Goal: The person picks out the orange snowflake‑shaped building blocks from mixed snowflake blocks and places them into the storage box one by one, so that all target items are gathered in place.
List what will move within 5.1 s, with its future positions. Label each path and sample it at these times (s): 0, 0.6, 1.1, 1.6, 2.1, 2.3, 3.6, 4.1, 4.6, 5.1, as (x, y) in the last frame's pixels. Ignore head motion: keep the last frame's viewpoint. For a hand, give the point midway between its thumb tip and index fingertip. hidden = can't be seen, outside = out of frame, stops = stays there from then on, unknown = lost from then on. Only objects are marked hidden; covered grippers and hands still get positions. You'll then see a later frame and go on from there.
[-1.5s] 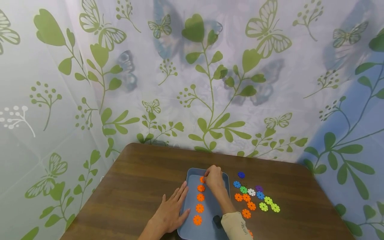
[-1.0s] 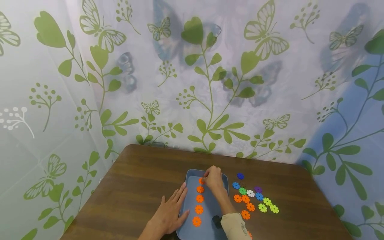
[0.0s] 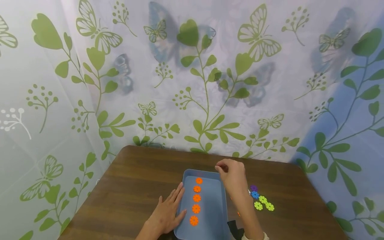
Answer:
right hand: (218, 168) (243, 176) (255, 187) (259, 205) (255, 222) (254, 228) (252, 239) stops

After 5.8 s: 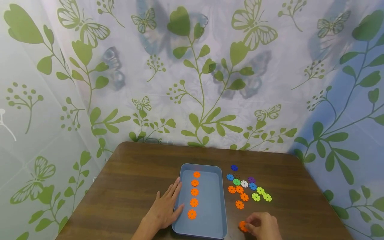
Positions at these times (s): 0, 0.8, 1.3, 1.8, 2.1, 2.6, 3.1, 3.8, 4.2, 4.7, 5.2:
orange snowflake block: (244, 226) (249, 221) (250, 212) (244, 200) (237, 195) (222, 186) (210, 176) stops
right hand: (250, 228) (254, 221) (254, 211) (248, 200) (241, 195) (225, 186) (213, 175) (209, 173) (211, 174) (213, 175) (216, 171)

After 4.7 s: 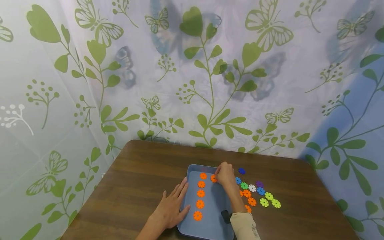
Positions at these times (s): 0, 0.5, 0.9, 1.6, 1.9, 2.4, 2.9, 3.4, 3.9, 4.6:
right hand: (220, 177) (224, 174) (223, 173) (220, 173) (228, 175) (243, 184) (253, 196) (256, 202) stops

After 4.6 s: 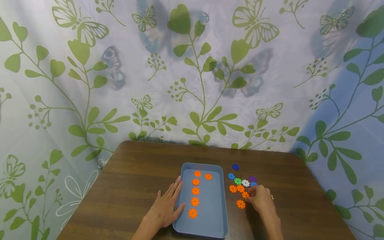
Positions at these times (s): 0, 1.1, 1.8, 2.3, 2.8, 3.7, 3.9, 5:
orange snowflake block: (245, 195) (246, 198) (249, 197) (252, 196) (256, 192) (246, 177) (243, 175) (218, 174)
right hand: (251, 198) (253, 200) (256, 199) (258, 195) (261, 191) (251, 177) (248, 175) (221, 173)

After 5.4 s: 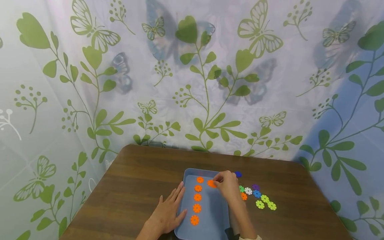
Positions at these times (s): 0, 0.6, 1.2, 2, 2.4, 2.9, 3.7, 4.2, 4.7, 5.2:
orange snowflake block: (214, 184) (212, 187) (211, 193) stops
right hand: (217, 182) (215, 186) (217, 191) (218, 188) (218, 190) (217, 185) (231, 189) (244, 195) (252, 202) (257, 208)

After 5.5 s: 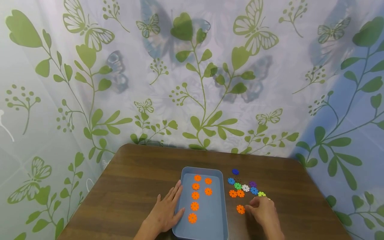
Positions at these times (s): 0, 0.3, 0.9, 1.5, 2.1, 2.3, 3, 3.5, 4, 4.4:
orange snowflake block: (241, 209) (241, 209) (240, 209) (240, 210) (240, 210) (241, 210) (244, 209) (246, 208) (246, 202) (244, 198)
right hand: (251, 208) (249, 209) (245, 210) (246, 211) (243, 212) (244, 211) (249, 209) (251, 207) (251, 201) (248, 196)

